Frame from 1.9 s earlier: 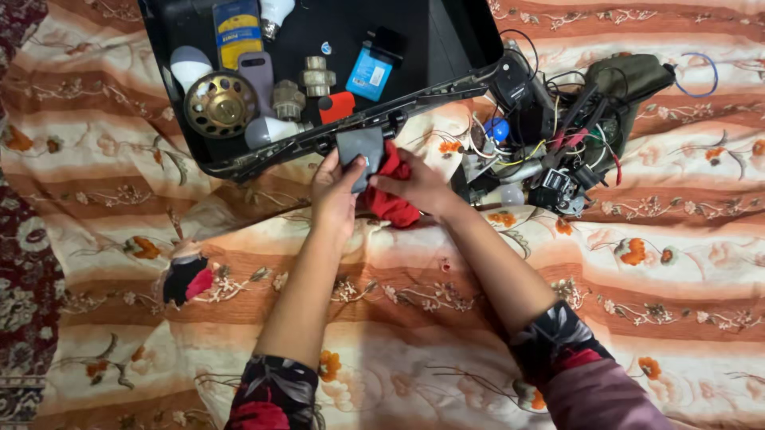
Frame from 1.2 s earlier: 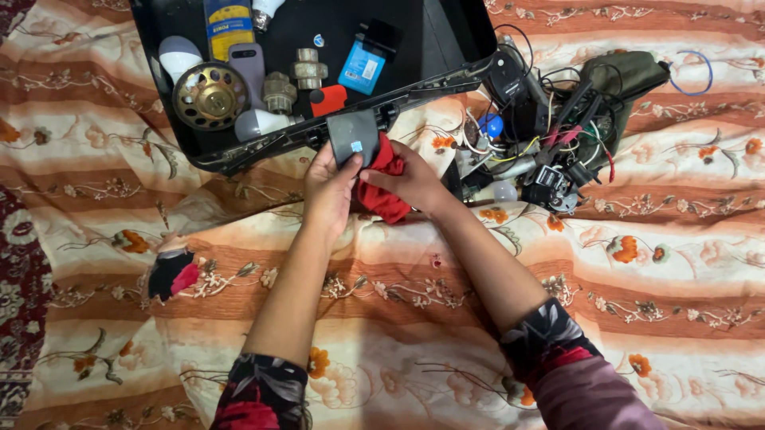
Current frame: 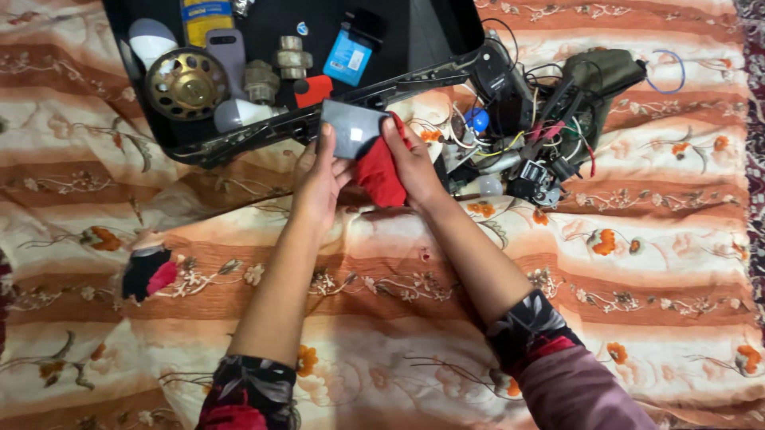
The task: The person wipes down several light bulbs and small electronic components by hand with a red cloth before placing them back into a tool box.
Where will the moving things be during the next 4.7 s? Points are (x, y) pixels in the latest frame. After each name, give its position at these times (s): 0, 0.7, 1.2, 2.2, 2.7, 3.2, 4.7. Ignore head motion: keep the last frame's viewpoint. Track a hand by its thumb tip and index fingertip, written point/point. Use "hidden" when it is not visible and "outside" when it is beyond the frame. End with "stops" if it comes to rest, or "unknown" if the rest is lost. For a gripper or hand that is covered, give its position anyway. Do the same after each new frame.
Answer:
flat black phone battery: (353, 129) (353, 143) (351, 141) (348, 168) (345, 147) (349, 113) (340, 82)
red cloth: (381, 171) (385, 169) (417, 141) (364, 130) (382, 114) (400, 124) (541, 169)
left hand: (326, 129)/(343, 128) (322, 135)/(339, 136) (313, 138)/(341, 139) (330, 147)/(344, 151) (314, 147)/(337, 143) (310, 114)/(340, 110) (488, 133)/(489, 123)
right hand: (388, 127)/(376, 127) (386, 128)/(381, 136) (467, 109)/(426, 101) (366, 166)/(372, 132) (379, 146)/(386, 111) (409, 130)/(412, 102) (563, 178)/(563, 146)

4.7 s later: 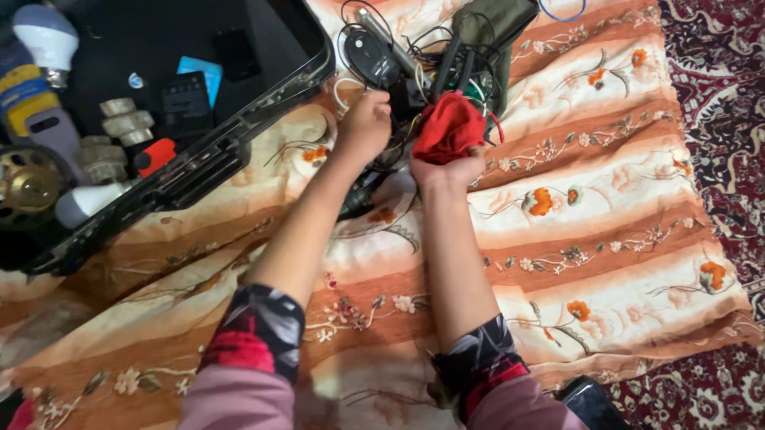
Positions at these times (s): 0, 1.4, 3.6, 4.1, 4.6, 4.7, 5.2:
red cloth: (449, 128) (454, 112) hidden (475, 15) (447, 11) (382, 91) (396, 118)
black power adapter with cord: (400, 102) hidden (318, 116) (264, 174) (282, 164) (278, 177) (221, 178)
left hand: (386, 105)/(386, 92) (429, 95)/(441, 50) (262, 59)/(308, 49) (236, 131)/(258, 135) (257, 144)/(272, 135) (268, 168)/(271, 151) (191, 186)/(216, 162)
right hand: (473, 130)/(465, 96) (466, 111)/(441, 85) unknown

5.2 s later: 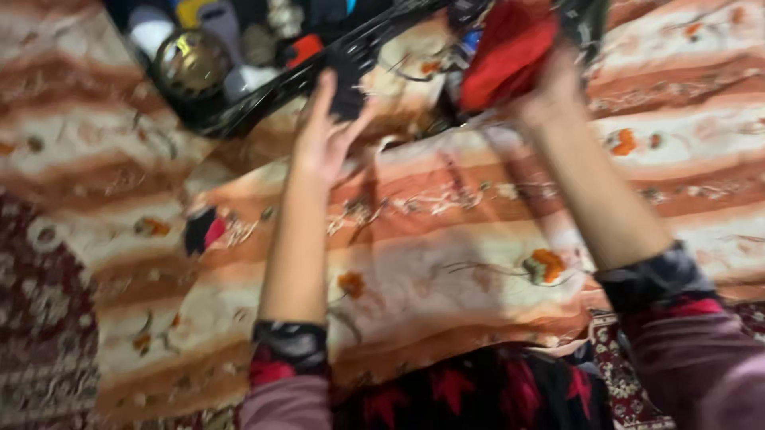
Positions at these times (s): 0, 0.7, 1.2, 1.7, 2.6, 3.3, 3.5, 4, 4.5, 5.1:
red cloth: (507, 54) (363, 52) (285, 80) (311, 127) (275, 115) (300, 113) (282, 106) (319, 104) (296, 88) (261, 128)
black power adapter with cord: (345, 84) (337, 76) (328, 85) (321, 93) hidden hidden (286, 132) (309, 131) (319, 151) hidden
left hand: (326, 80)/(339, 73) (360, 98)/(321, 57) (294, 95)/(316, 69) (285, 84)/(309, 80) (304, 109)/(318, 91) (298, 109)/(316, 105) (248, 131)/(287, 88) (250, 124)/(284, 102) (258, 117)/(280, 104) (258, 130)/(287, 98)
right hand: (539, 26)/(514, 15) (347, 52)/(355, 9) (303, 115)/(268, 75) (330, 176)/(294, 138) (281, 135)/(275, 93) (299, 136)/(297, 131) (285, 131)/(285, 78) (309, 110)/(321, 92) (270, 125)/(303, 73) (276, 144)/(272, 106)

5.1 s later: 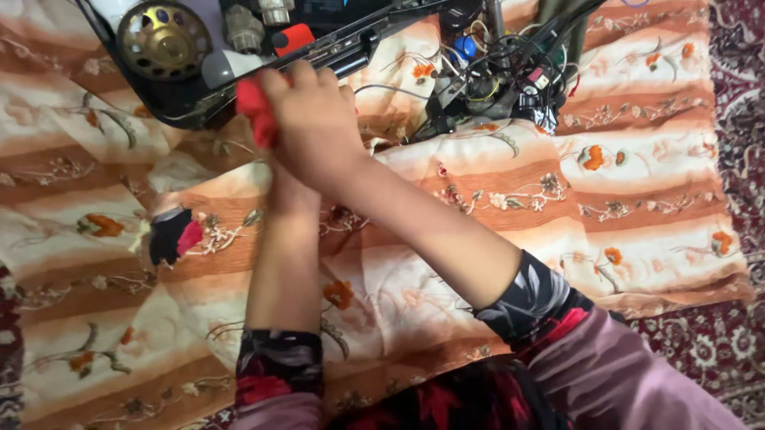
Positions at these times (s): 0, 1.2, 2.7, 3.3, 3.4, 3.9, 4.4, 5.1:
red cloth: (257, 111) (284, 82) (275, 91) (281, 99) (289, 95) (292, 73) (292, 91) (378, 76)
black power adapter with cord: hidden hidden hidden (265, 84) (265, 79) (277, 102) (261, 100) (336, 96)
left hand: (250, 113)/(285, 80) (267, 88)/(285, 60) (251, 97)/(277, 72) (240, 82)/(273, 64) (238, 77)/(274, 61) (249, 88)/(265, 71) (230, 92)/(250, 70) (365, 126)/(332, 70)
right hand: (272, 131)/(272, 87) (301, 126)/(273, 46) (285, 118)/(275, 68) (309, 127)/(295, 109) (309, 136)/(292, 116) (305, 87)/(300, 56) (307, 141)/(311, 80) (389, 118)/(392, 65)

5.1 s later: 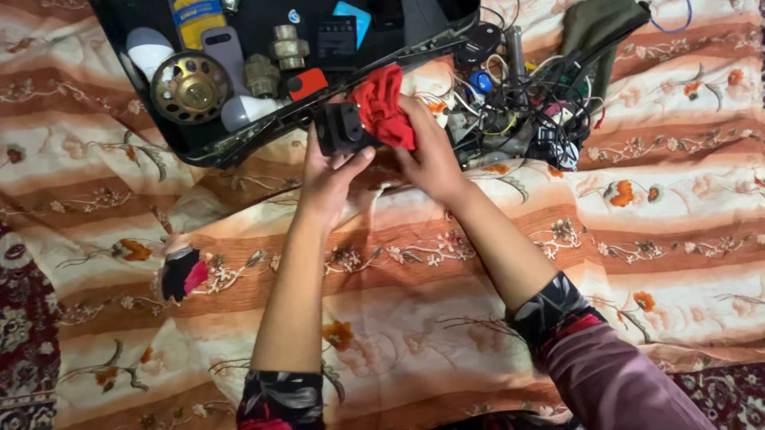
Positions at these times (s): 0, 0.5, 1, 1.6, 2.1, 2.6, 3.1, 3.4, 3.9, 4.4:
red cloth: (382, 106) (408, 102) (445, 84) (415, 106) (398, 123) (447, 82) (419, 130) (430, 141) (407, 153) (412, 155)
black power adapter with cord: (342, 128) (307, 116) (288, 117) (277, 129) (374, 162) (298, 142) (324, 139) (336, 145) (328, 134) (369, 152)
left hand: (370, 156)/(338, 103) (324, 131)/(302, 108) (290, 125)/(282, 105) (258, 133)/(284, 113) (385, 156)/(376, 150) (263, 129)/(339, 134) (297, 122)/(338, 131) (315, 125)/(344, 134) (310, 116)/(342, 126) (356, 141)/(379, 139)
right hand: (396, 146)/(394, 97) (414, 131)/(416, 88) (459, 110)/(459, 73) (434, 124)/(428, 89) (407, 140)/(403, 110) (452, 100)/(459, 75) (405, 131)/(432, 129) (416, 141)/(438, 132) (390, 134)/(392, 127) (398, 135)/(394, 131)

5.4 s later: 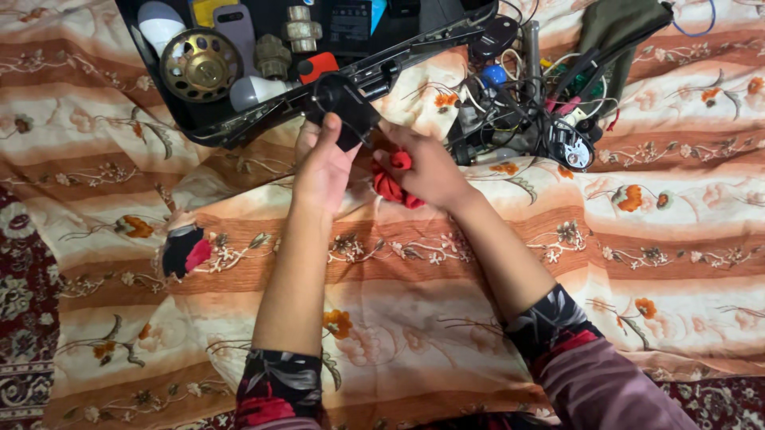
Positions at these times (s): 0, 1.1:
red cloth: (396, 179) (403, 163)
black power adapter with cord: (343, 110) (353, 132)
left hand: (332, 121)/(337, 95) (317, 114)/(358, 126)
right hand: (381, 157)/(380, 129) (399, 141)/(398, 127)

